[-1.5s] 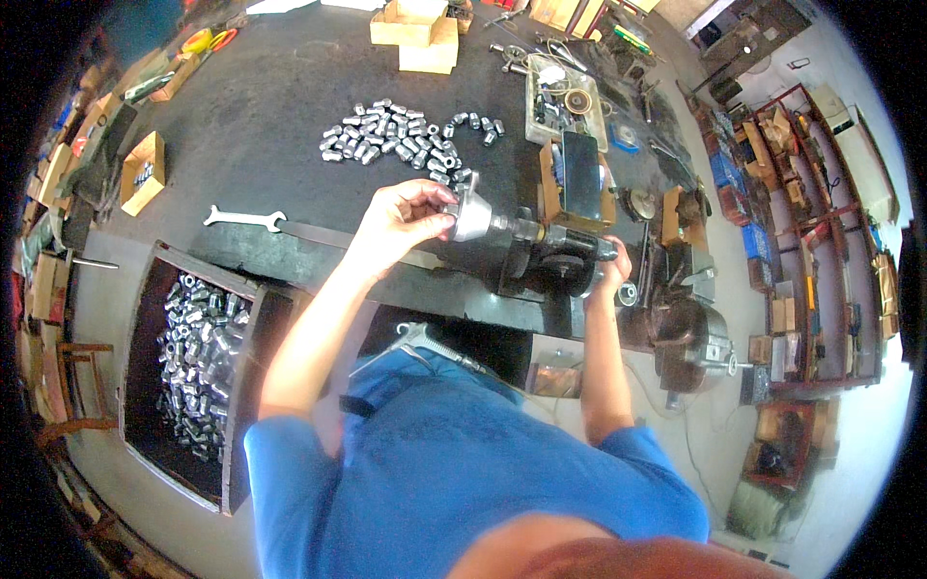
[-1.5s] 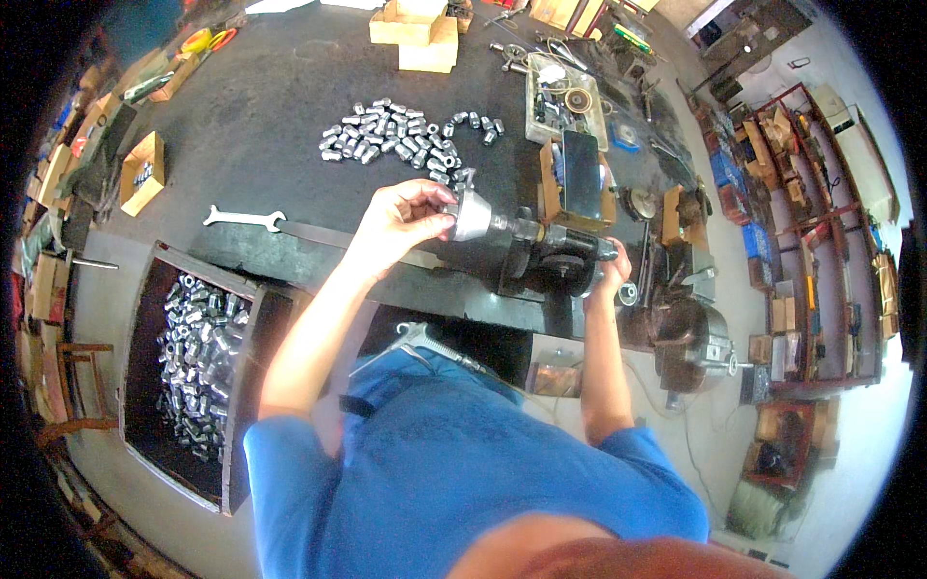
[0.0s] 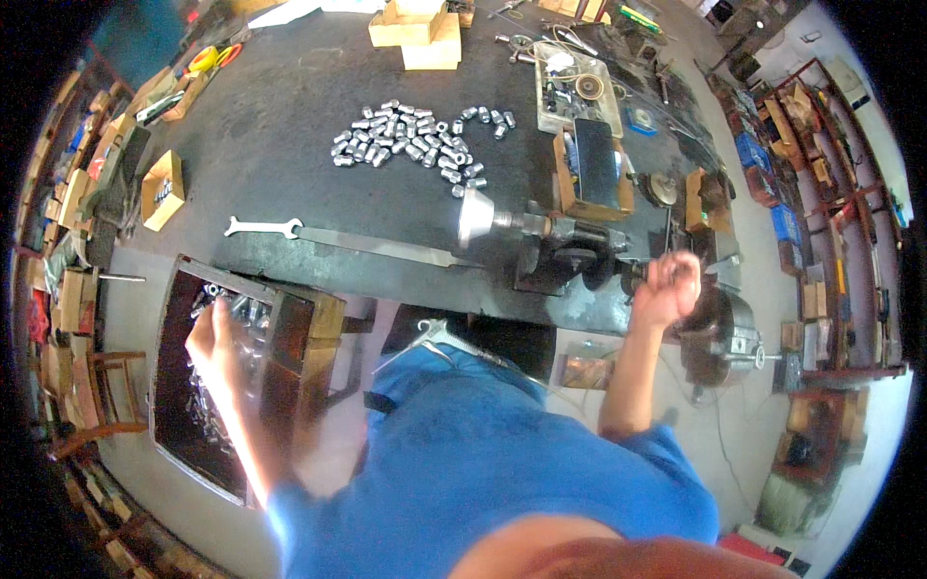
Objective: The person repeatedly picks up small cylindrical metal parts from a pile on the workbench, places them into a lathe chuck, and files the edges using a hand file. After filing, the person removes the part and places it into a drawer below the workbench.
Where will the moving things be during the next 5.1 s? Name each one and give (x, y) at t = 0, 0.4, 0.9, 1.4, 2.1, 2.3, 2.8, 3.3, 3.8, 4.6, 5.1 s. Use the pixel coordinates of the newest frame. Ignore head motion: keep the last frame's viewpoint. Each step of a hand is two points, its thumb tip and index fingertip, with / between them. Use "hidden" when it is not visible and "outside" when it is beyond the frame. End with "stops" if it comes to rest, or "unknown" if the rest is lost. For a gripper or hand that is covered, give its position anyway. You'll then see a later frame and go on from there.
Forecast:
small silver metal fitting: hidden hidden (416, 149) (402, 218) (453, 298) (460, 297) (463, 293) (464, 289) (457, 211) stops
black crank handle: (637, 269) (614, 279) (615, 281) (611, 283) (607, 286) (607, 286) (607, 286) (607, 286) (607, 286) (621, 292) (637, 243)
left hand: (219, 300)/(236, 315) (327, 225)/(315, 206) (421, 169)/(415, 159) (392, 230)/(400, 211) (433, 296)/(463, 288) (435, 295)/(453, 280) (445, 297)/(472, 282) (454, 300)/(456, 273) (448, 207)/(454, 203) (451, 205)/(458, 199) (450, 194)/(454, 200)
right hand: (693, 271)/(679, 260) (635, 267)/(629, 265) (633, 269)/(629, 265) (636, 270)/(629, 265) (474, 372)/(457, 322) (483, 361)/(469, 322) (477, 360)/(465, 313) (478, 349)/(466, 309) (596, 348)/(590, 326) (673, 282)/(666, 275) (683, 219)/(677, 213)

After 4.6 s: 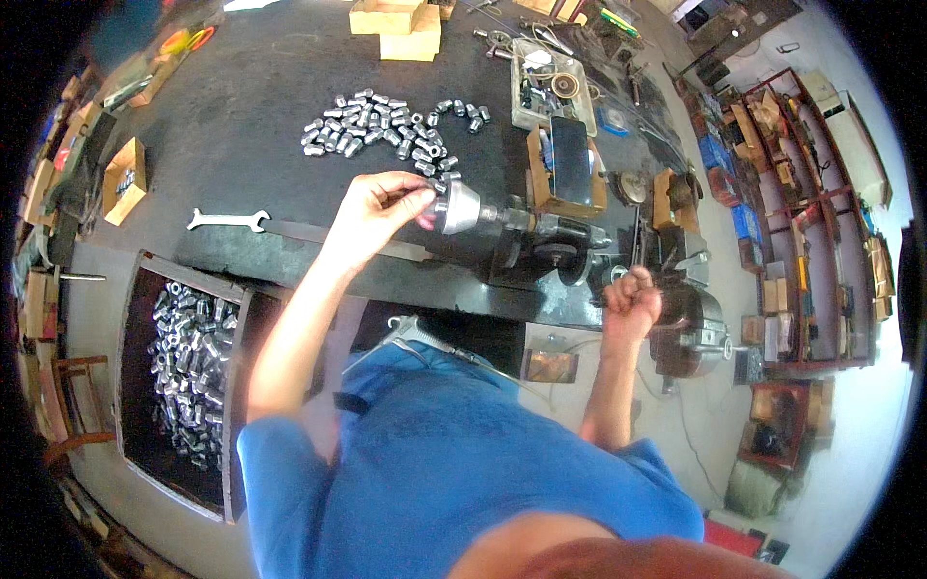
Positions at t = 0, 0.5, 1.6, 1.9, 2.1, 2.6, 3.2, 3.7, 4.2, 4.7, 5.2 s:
small silver metal fitting: (437, 203) (435, 201) (441, 201) (438, 199) (441, 200) (439, 199) (428, 209) (382, 252) (377, 271) (390, 272) (271, 288)
black crank handle: (601, 288) (616, 240) (587, 278) (594, 288) (594, 288) (599, 238) (607, 285) (591, 271) (588, 273) stops
left hand: (430, 199)/(436, 193) (429, 188)/(431, 194) (441, 193)/(441, 192) (439, 190)/(439, 190) (441, 193)/(441, 191) (438, 180)/(444, 188) (418, 187)/(427, 194) (365, 259)/(378, 234) (378, 297)/(371, 246) (404, 290)/(375, 251) (290, 297)/(252, 277)
right hand: (645, 277)/(638, 270) (656, 216)/(651, 211) (604, 261)/(599, 256) (629, 282)/(621, 277) (625, 277)/(618, 274) (608, 211)/(600, 208) (641, 285)/(628, 279) (607, 259)/(601, 253) stops

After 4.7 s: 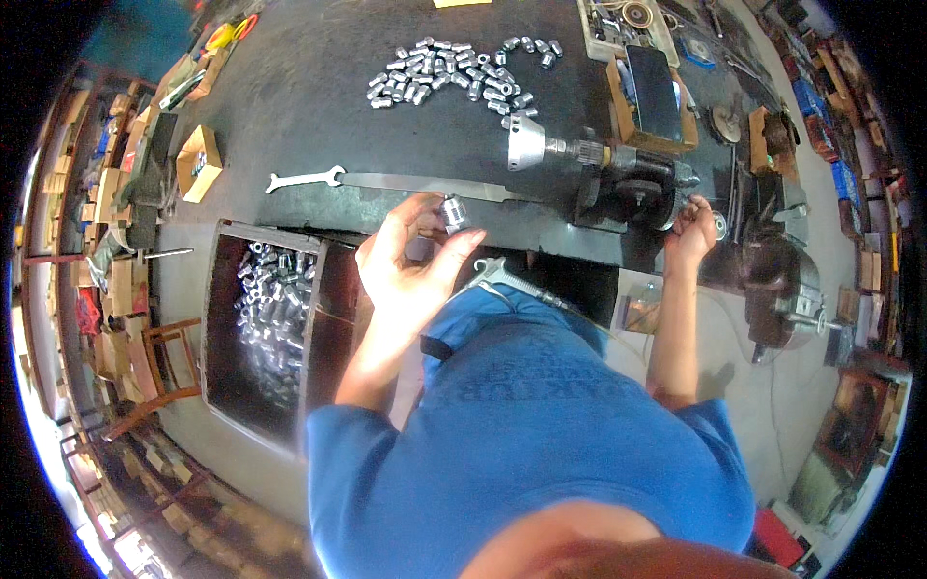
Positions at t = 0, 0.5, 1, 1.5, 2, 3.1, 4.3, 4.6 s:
small silver metal fitting: (453, 214) (340, 239) hidden hidden hidden hidden hidden hidden
small silver metal fitting: hidden hidden hidden (471, 79) (448, 161) (469, 166) (455, 167) (502, 225)
left hand: (470, 232)/(435, 194) (359, 245)/(320, 231) (322, 196)/(301, 184) (477, 100)/(476, 85) (429, 171)/(438, 146) (454, 173)/(461, 162) (429, 169)/(471, 164) (473, 216)/(516, 225)
right hand: (702, 206)/(693, 197) (701, 203)/(694, 196) (700, 206)/(694, 199) (703, 205)/(694, 202) (702, 205)/(693, 200) (698, 211)/(693, 202) (697, 230)/(700, 212) (577, 330)/(546, 260)

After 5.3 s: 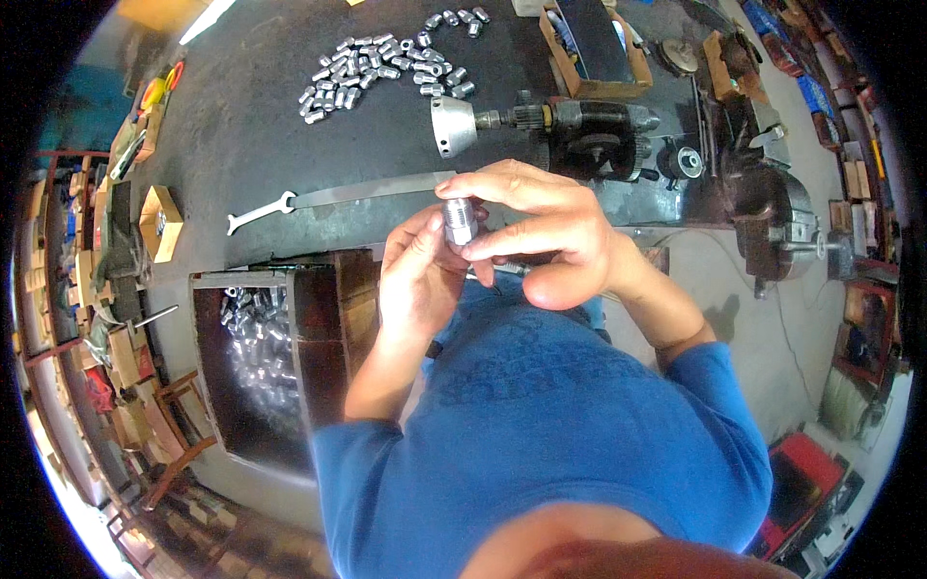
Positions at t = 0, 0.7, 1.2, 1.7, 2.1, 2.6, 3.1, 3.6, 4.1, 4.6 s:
small silver metal fitting: (461, 220) (458, 209) (459, 215) (467, 214) (455, 213) (456, 216) (469, 223) (464, 225) (480, 229) (479, 227)
left hand: (426, 220)/(474, 210) (445, 230)/(459, 195) (446, 239)/(449, 205) (448, 226)/(476, 204) (430, 218)/(471, 195) (428, 220)/(468, 190) (438, 234)/(467, 199) (465, 236)/(480, 213) (446, 240)/(469, 215) (462, 245)/(457, 233)
right hand: (528, 285)/(480, 246) (531, 267)/(488, 222) (521, 274)/(485, 231) (527, 266)/(504, 217) (538, 271)/(515, 222) (530, 288)/(499, 240) (516, 283)/(489, 244) (509, 283)/(491, 253) (521, 280)/(494, 252) (518, 278)/(496, 245)

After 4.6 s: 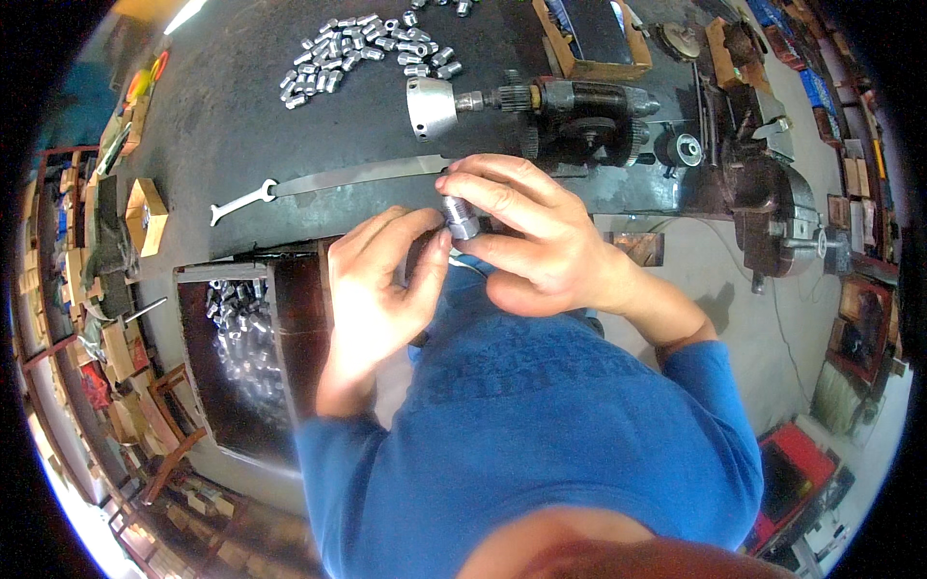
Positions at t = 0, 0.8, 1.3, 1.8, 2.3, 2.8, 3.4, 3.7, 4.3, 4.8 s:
small silver metal fitting: (461, 217) (451, 227) (428, 241) (413, 233) (378, 262) (359, 271) (364, 268) (376, 260) (424, 265) (408, 262)
metal air blow gun: (457, 249) (457, 249) (457, 249) (456, 247) (456, 246) (559, 243) (578, 263) (671, 297) (555, 247) (516, 251)
left hand: (441, 236)/(436, 223) (382, 257)/(379, 250) (357, 276)/(345, 256) (412, 251)/(408, 218) (394, 279)/(371, 245) (372, 286)/(350, 258) (349, 272)/(367, 258) (359, 261)/(381, 251) (433, 274)/(419, 251) (420, 276)/(410, 257)
right hand: (502, 271)/(478, 237) (494, 288)/(463, 253) (478, 315)/(439, 268) (454, 289)/(418, 260) (499, 262)/(490, 237) (550, 279)/(525, 247) (593, 280)/(597, 272) (689, 324)/(687, 307) (582, 269)/(590, 264) (541, 269)/(551, 261)

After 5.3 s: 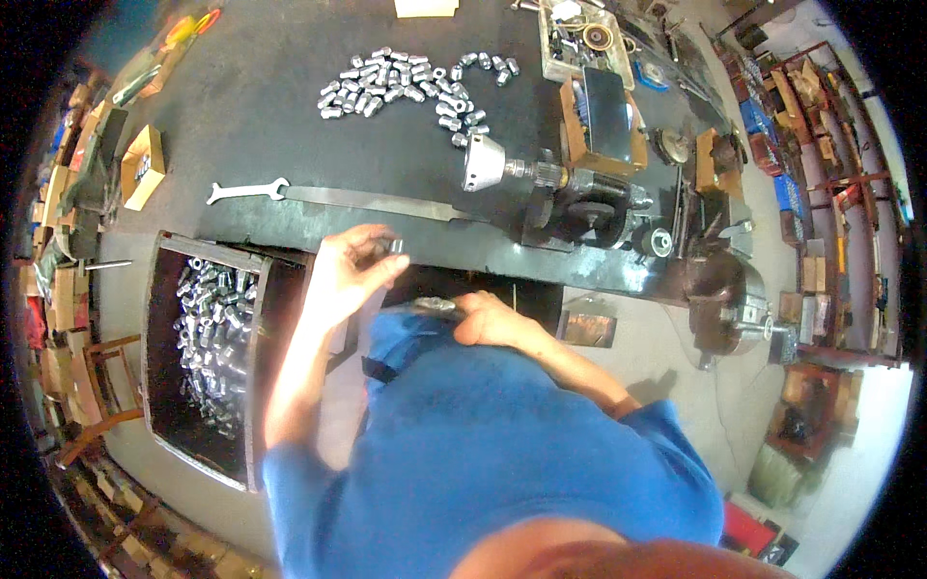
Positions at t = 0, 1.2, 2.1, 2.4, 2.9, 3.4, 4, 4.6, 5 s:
small silver metal fitting: (390, 246) (461, 157) (462, 155) (461, 157) (461, 158) (460, 156) hidden hidden hidden
black crank handle: (620, 240) (625, 247) (643, 199) (632, 230) (642, 211) (611, 263) (643, 219) (633, 263) (621, 272)
left hand: (403, 265)/(399, 239) (462, 163)/(461, 147) (458, 153)/(458, 148) (461, 155)/(461, 150) (459, 141)/(465, 143) (457, 138)/(466, 146) (178, 335)/(170, 331) (219, 305)/(207, 291) (216, 359)/(206, 347)
right hand: (466, 331)/(459, 316) (650, 233)/(645, 227) (664, 168)/(657, 160) (645, 204)/(637, 195) (690, 165)/(681, 161) (666, 235)/(656, 233) (702, 185)/(697, 185) (706, 239)/(696, 236) (687, 247)/(675, 242)

